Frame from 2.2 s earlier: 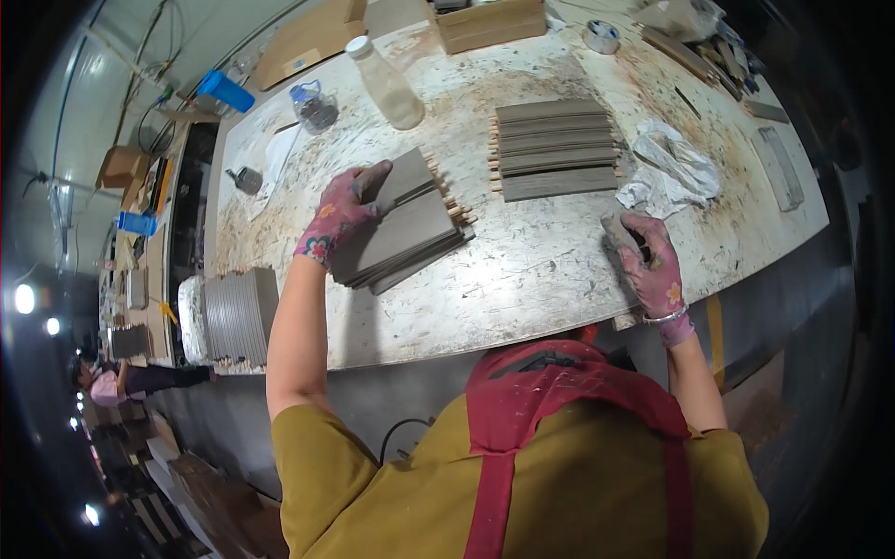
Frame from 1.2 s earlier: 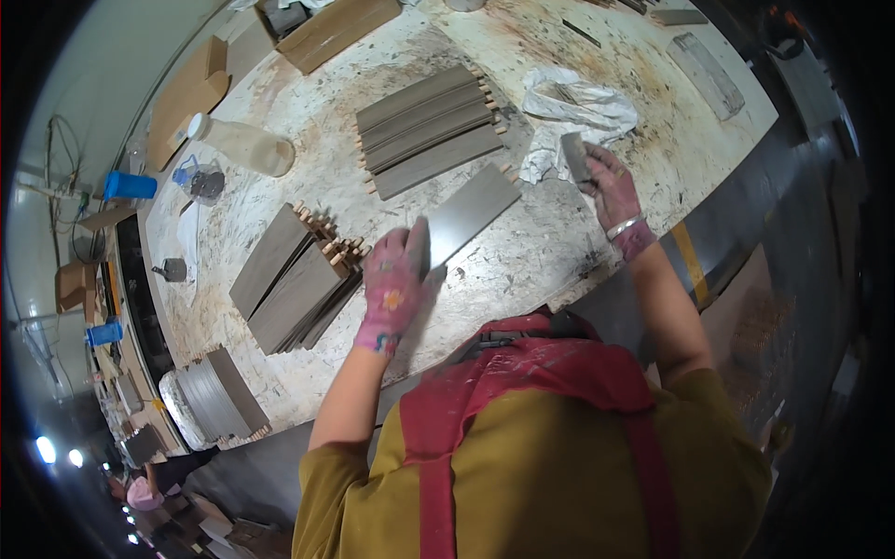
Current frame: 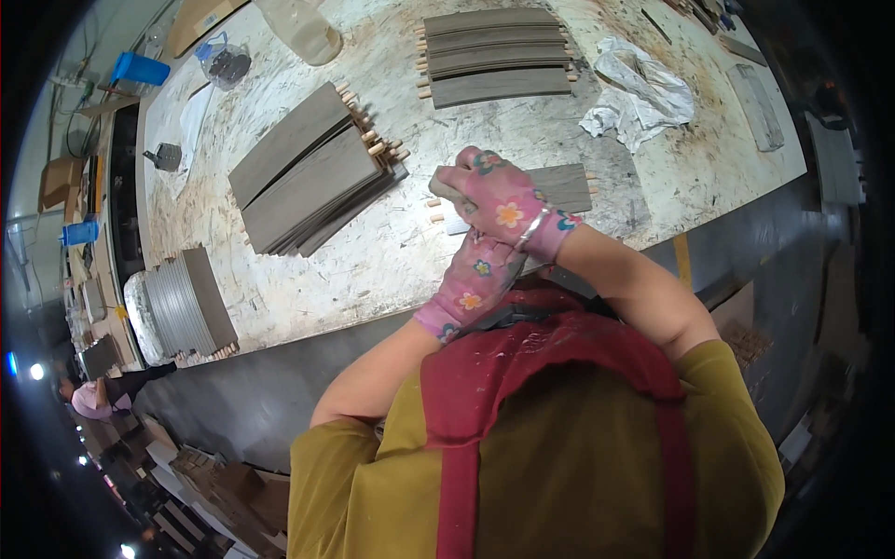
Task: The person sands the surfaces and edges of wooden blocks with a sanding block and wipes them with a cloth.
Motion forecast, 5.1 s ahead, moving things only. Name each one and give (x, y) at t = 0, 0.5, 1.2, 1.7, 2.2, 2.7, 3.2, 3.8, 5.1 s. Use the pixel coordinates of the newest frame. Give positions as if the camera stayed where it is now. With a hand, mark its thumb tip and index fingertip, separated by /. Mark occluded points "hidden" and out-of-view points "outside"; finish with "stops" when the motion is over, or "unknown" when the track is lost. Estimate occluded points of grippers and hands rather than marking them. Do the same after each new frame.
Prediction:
gray sanding block: (447, 187) (440, 231) (602, 136) (624, 163) (562, 116) (481, 217) (631, 152) (455, 154) (608, 131)
gray wooden plank with dowels: (538, 191) (533, 188) (522, 180) (522, 161) (527, 151) (510, 164) (526, 155) (495, 188) (513, 172)
left hand: (511, 272)/(525, 241) (542, 270)/(540, 245) (502, 190)/(498, 172) (496, 180)/(499, 148) (500, 163)/(515, 140) (506, 154)/(524, 124) (535, 170)/(531, 127) (567, 206)/(565, 172) (512, 199)/(498, 138)
right hand: (464, 204)/(446, 179) (464, 241)/(438, 233) (609, 149)/(606, 121) (635, 174)/(628, 148) (558, 127)/(562, 105) (493, 236)/(477, 220) (637, 166)/(633, 143) (479, 162)/(456, 161) (625, 139)/(615, 123)

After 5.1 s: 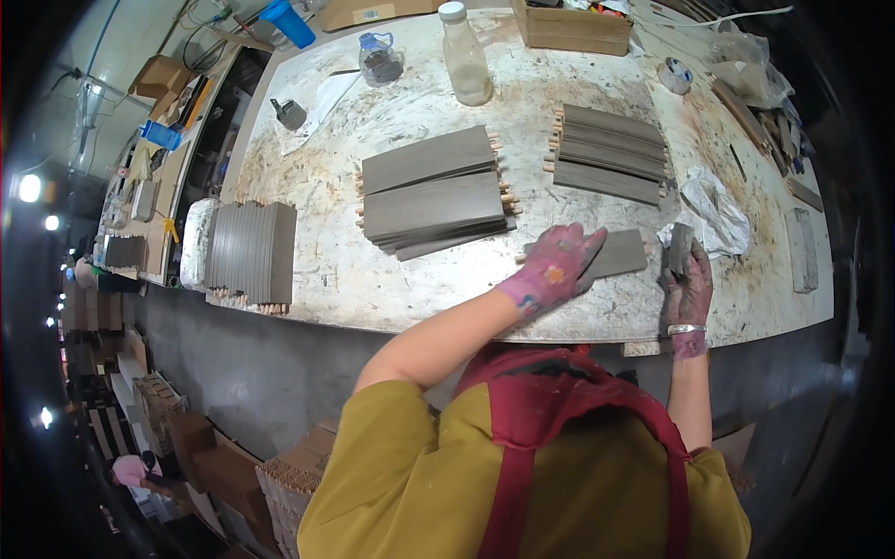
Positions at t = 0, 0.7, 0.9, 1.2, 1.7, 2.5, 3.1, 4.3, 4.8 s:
gray sanding block: (680, 247) (671, 236) (692, 226) (686, 249) (657, 231) (550, 243) (623, 219) stops
gray wooden plank with dowels: (598, 257) (435, 161) stops
gray wooden plank with dowels: (607, 183) (607, 183) (609, 183) (619, 193) (618, 246) (624, 252) (591, 254) stops
left hand: (592, 279)/(598, 226) (572, 244)/(585, 190) (586, 216)/(582, 169) (604, 217)/(611, 169) (588, 270)/(604, 231) (609, 325)/(619, 285) (522, 313)/(520, 274) (573, 267)/(575, 236) (590, 310)/(601, 271)
right hand: (691, 257)/(686, 242) (684, 241)/(678, 230) (703, 234)/(698, 223) (697, 255)/(693, 244) (652, 241)/(661, 225) (564, 255)/(547, 242) (625, 231)/(628, 210) stops

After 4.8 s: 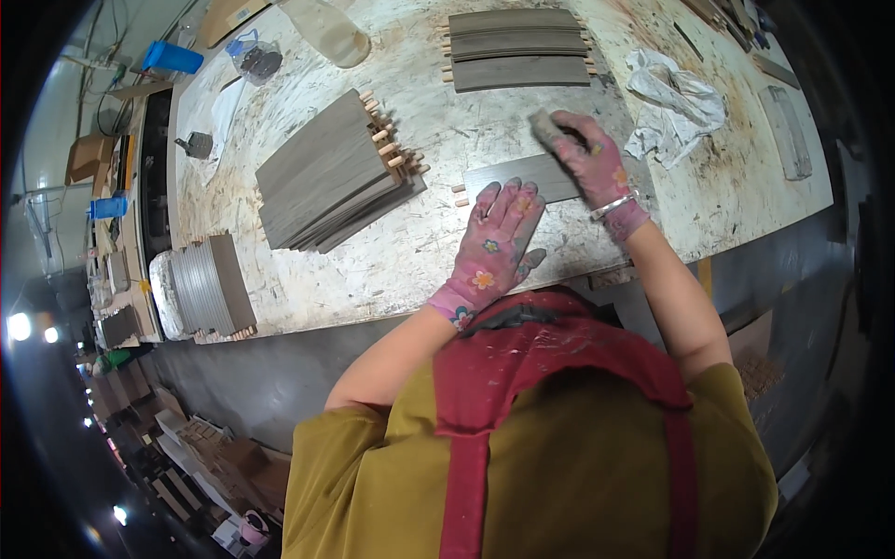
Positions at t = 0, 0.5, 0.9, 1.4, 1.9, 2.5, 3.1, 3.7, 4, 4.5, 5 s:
gray sanding block: (547, 131) (563, 121) (473, 184) (629, 140) (636, 150) (607, 181) (609, 169) (588, 181) (646, 147) (463, 203) (551, 115)
gray wooden plank with dowels: (524, 180) (540, 186) (558, 180) (537, 191) (523, 139) (532, 180) (537, 177) (536, 180) (549, 171) (540, 180) (522, 185)
left hand: (538, 247)/(537, 201) (507, 228)/(499, 176) (487, 251)/(486, 228) (495, 248)/(497, 216) (501, 152)/(492, 114) (519, 175)/(525, 144) (527, 164)/(540, 143) (528, 164)/(541, 142) (554, 181)/(560, 143) (598, 222)/(591, 182) (501, 277)/(485, 225)
right hand: (552, 140)/(556, 118) (568, 131)/(570, 108) (490, 198)/(477, 183) (639, 149)/(633, 128) (639, 157)/(639, 137) (611, 204)/(609, 171) (615, 182)/(618, 157) (599, 192)/(584, 182) (653, 172)/(652, 141) (487, 202)/(454, 201) (558, 122)/(556, 97)

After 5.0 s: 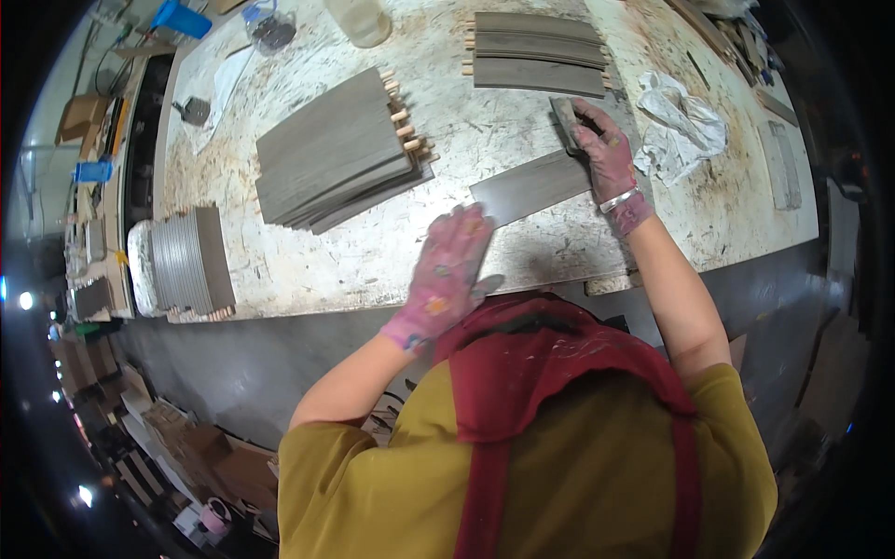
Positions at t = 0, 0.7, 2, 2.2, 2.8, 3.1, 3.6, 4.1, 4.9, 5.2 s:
gray sanding block: (565, 123) (647, 157) (419, 64) (386, 78) (307, 109) (304, 111) (303, 110) (311, 108) (492, 3) (637, 137)
gray wooden plank with dowels: (530, 187) (525, 189) (346, 159) (334, 159) (325, 162) stops
left hand: (499, 277)/(490, 223) (454, 202)/(498, 208) (273, 212)/(274, 186) (265, 192)/(263, 168) (288, 221)/(285, 234) (278, 209)/(270, 235) (258, 211)/(275, 222) (287, 222)/(281, 223) (258, 257)/(272, 255) (459, 286)/(473, 255)
right hand: (572, 131)/(571, 106) (670, 172)/(656, 146) (442, 83)/(434, 50) (391, 80)/(396, 54) (311, 115)/(319, 88) (314, 125)/(315, 89) (311, 123)/(314, 92) (316, 121)/(323, 88) (520, 7)/outside (654, 144)/(644, 128)

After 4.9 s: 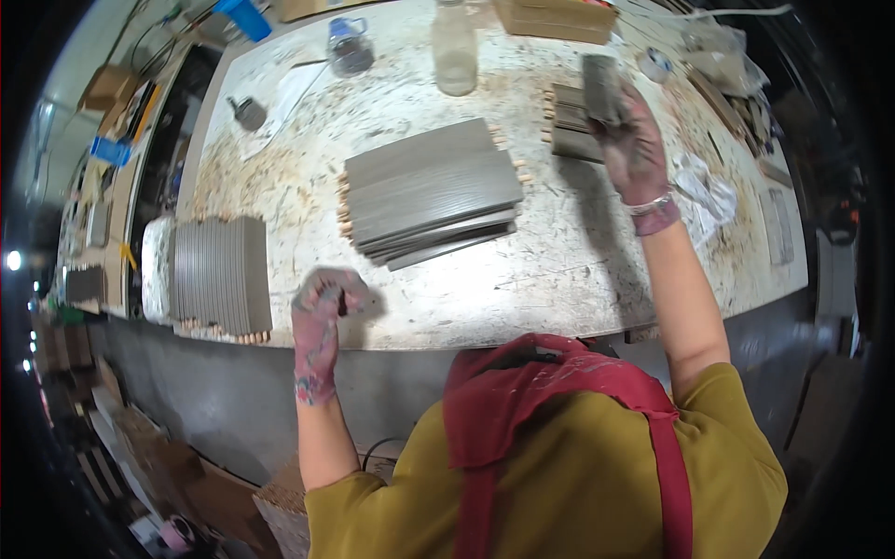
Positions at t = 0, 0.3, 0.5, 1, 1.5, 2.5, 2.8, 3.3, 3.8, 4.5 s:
gray sanding block: (600, 88) (671, 210) (703, 215) (699, 244) (677, 244) (689, 238) (574, 255) (653, 192) (642, 214) (654, 217)
gray wooden plank with dowels: (580, 145) (580, 145) (580, 145) (593, 153) (585, 154) (589, 234) (601, 229) (599, 236) (585, 237) (584, 237)
left hand: (341, 282)/(355, 283) (547, 330)/(552, 305) (622, 248)/(619, 220) (615, 159)/(610, 120) (608, 176)/(602, 129) (626, 279)/(636, 238) (631, 302)/(633, 265) (601, 291)/(601, 236) (566, 257)/(561, 226) (538, 261)/(530, 241)
right hand: (626, 100)/(609, 78) (686, 217)/(677, 203) (711, 228)/(710, 213) (712, 255)/(702, 237) (689, 253)/(677, 237) (692, 252)/(695, 232) (592, 263)/(570, 255) (656, 201)/(656, 180) (647, 219)/(649, 197) (662, 220)/(658, 202)

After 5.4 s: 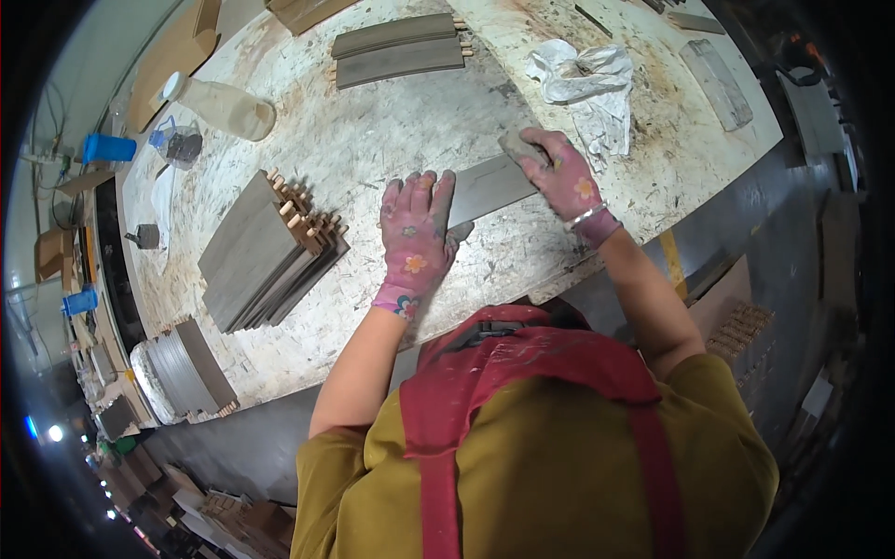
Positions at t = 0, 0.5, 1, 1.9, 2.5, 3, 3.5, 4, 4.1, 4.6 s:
gray sanding block: (522, 150) (564, 149) (531, 192) (426, 130) (426, 248) (582, 178) (512, 198) (494, 116) (507, 110) (532, 132)
gray wooden plank with dowels: (480, 191) (460, 173) (455, 174) (438, 188) (461, 185) (465, 182) (441, 209) (449, 229) (439, 229) (211, 211)
left hand: (466, 225)/(450, 174) (448, 192)/(428, 155) (454, 204)/(445, 158) (413, 203)/(412, 178) (412, 200)/(419, 181) (455, 214)/(447, 167) (397, 193)/(472, 199) (416, 225)/(466, 216) (397, 229)/(460, 218) (187, 283)/(183, 214)
right hand: (523, 160)/(529, 136) (572, 154)/(569, 134) (535, 203)/(533, 171) (433, 141)/(417, 111) (441, 258)/(423, 254) (583, 186)/(585, 159) (521, 219)/(511, 186) (509, 134)/(492, 107) (515, 126)/(506, 95) (544, 152)/(539, 115)

